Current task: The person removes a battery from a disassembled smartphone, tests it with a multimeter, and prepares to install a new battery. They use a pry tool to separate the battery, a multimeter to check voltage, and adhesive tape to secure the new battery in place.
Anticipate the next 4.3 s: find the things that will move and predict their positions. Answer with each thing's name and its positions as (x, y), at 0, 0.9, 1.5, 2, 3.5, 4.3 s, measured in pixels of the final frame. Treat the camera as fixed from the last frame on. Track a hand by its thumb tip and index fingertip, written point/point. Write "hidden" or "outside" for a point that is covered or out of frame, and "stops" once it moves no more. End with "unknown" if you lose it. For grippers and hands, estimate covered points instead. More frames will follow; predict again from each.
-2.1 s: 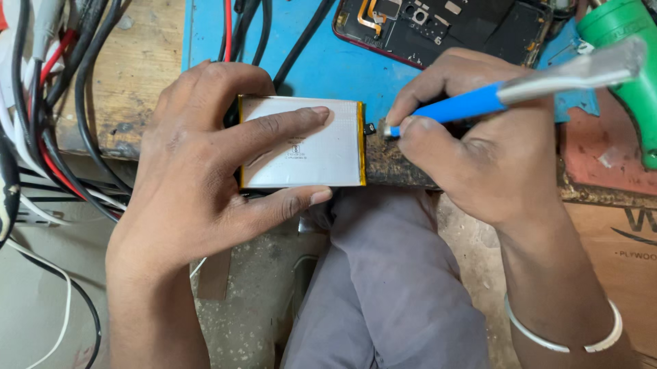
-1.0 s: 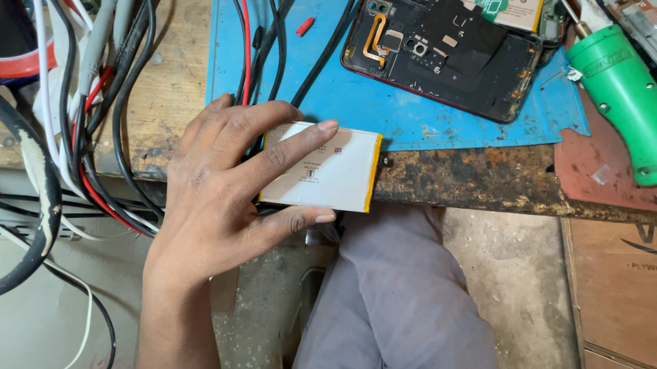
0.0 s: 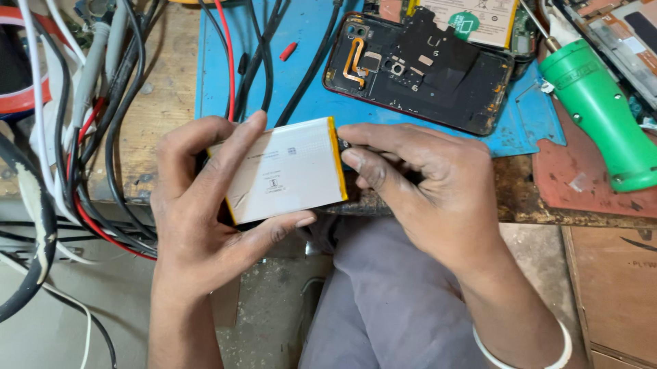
silver phone battery with yellow edges: (280, 170) (280, 181) (281, 184) (281, 182) (63, 231) (275, 201)
left hand: (310, 222)/(255, 121) (314, 229)/(263, 139) (313, 236)/(261, 141) (313, 234)/(256, 140) (179, 282)/outside (277, 270)/(247, 126)
right hand: (357, 158)/(351, 134) (359, 158)/(346, 137) (356, 162)/(347, 141) (351, 174)/(341, 133) (161, 216)/(169, 111) (330, 193)/(336, 105)

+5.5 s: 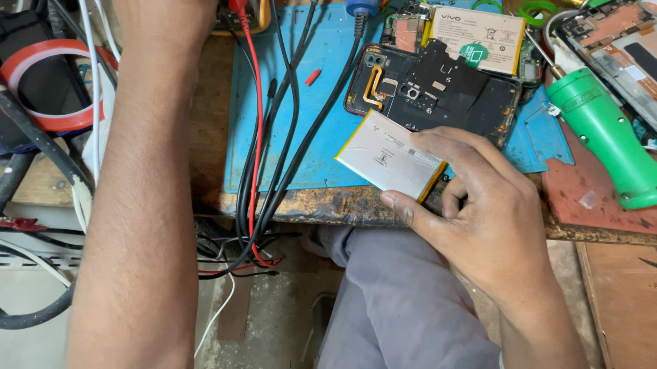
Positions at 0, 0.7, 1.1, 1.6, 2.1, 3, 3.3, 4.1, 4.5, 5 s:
silver phone battery with yellow edges: (391, 157) (392, 158) (388, 158) (389, 157) (388, 159) (367, 182) (367, 182) (353, 148) stops
grey multimeter probe with red tip: (166, 67) (166, 67) (166, 67) (166, 67) (169, 54) (357, 275) (599, 234) (405, 200) stops
grey multimeter probe with black tip: (143, 96) (143, 96) (143, 96) (143, 96) (144, 70) (316, 331) (310, 324) (280, 247) (272, 243) (278, 245)
right hand: (392, 202)/(419, 142) (400, 198)/(426, 144) (409, 189)/(432, 149) (411, 186)/(434, 151) (408, 216)/(431, 146) (340, 312)/(355, 285) (568, 235)/(562, 198) (399, 204)/(390, 181) (386, 203)/(389, 182) (387, 203)/(388, 184)

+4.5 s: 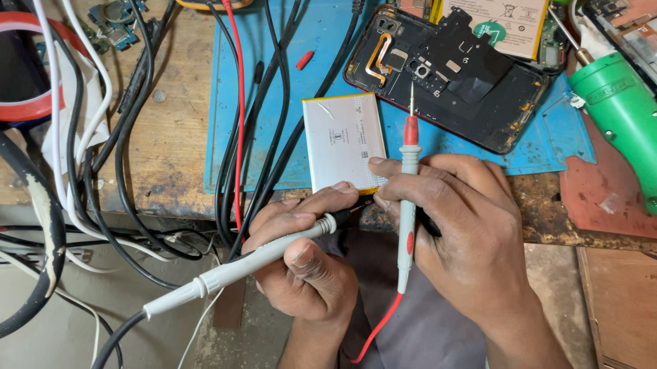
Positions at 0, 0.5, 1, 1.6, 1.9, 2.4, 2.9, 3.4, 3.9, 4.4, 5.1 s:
silver phone battery with yellow edges: (344, 145) (346, 143) (354, 149) (351, 152) (361, 145) (367, 146) (363, 149) (360, 150) (358, 149) (359, 148) (362, 145)
grey multimeter probe with red tip: (408, 205) (406, 205) (513, 260) (511, 255) (513, 261) (512, 261) (531, 260) (520, 260) stops
grey multimeter probe with black tip: (251, 262) (259, 263) (266, 271) (264, 272) (272, 271) stops
left hand: (303, 245)/(305, 217) (308, 242)/(309, 218) (321, 245)/(314, 220) (319, 243)/(314, 221) (323, 242)/(318, 219) stops
right hand: (387, 205)/(391, 183) (387, 205)/(389, 185) (441, 225)/(434, 209) (440, 222)/(436, 211) (440, 223)/(437, 211) (440, 227)/(440, 212) (455, 224)/(449, 209) (449, 227)/(444, 212) stops

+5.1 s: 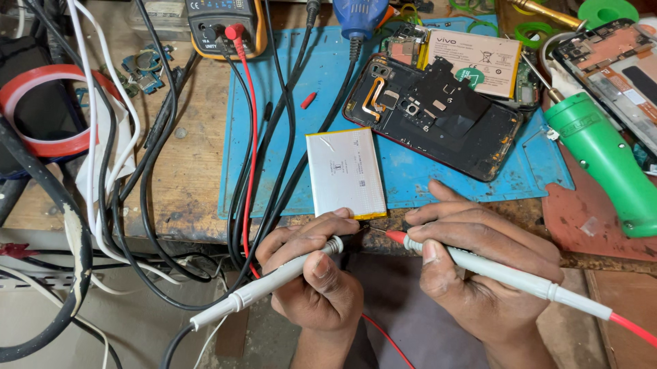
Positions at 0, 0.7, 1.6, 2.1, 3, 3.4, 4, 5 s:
grey multimeter probe with red tip: (488, 269) (484, 268) (490, 271) (485, 268) (491, 227) (486, 177) (477, 182) (475, 186)
right hand: (427, 242)/(425, 229) (427, 240)/(424, 228) (431, 241)/(427, 230) (428, 241)/(424, 230) (437, 212)/(442, 186) (423, 199)/(419, 192) (414, 210)/(409, 198) (411, 213)/(409, 202)

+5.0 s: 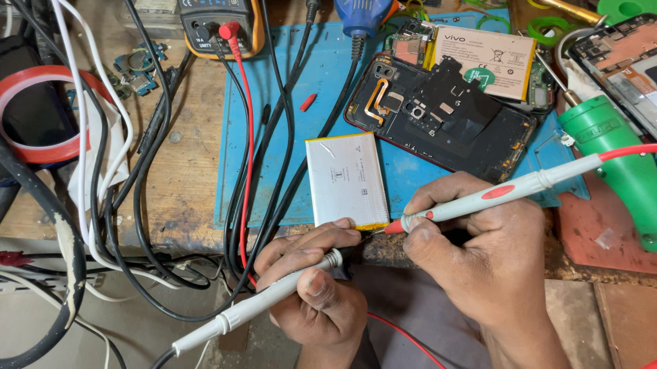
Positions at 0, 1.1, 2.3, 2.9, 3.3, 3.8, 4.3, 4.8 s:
grey multimeter probe with red tip: (485, 198) (484, 198) (484, 197) (480, 199) (502, 202) (497, 211) (493, 214) (493, 215)

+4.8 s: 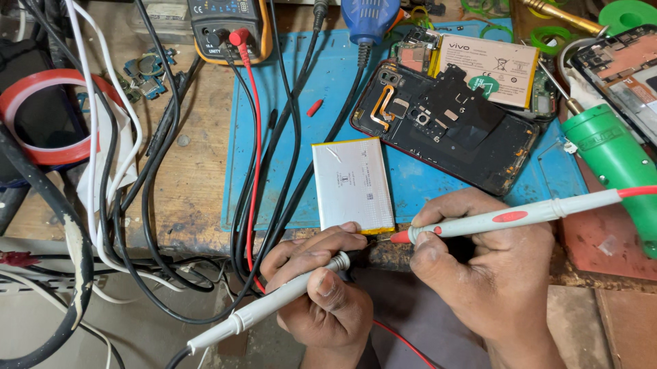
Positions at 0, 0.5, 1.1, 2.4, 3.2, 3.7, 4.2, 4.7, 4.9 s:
grey multimeter probe with red tip: (496, 219) (499, 217) (444, 318) (449, 314) stops
right hand: (421, 237)/(421, 222) (422, 237)/(422, 223) (401, 279)/(419, 267) (406, 278)/(428, 268) stops

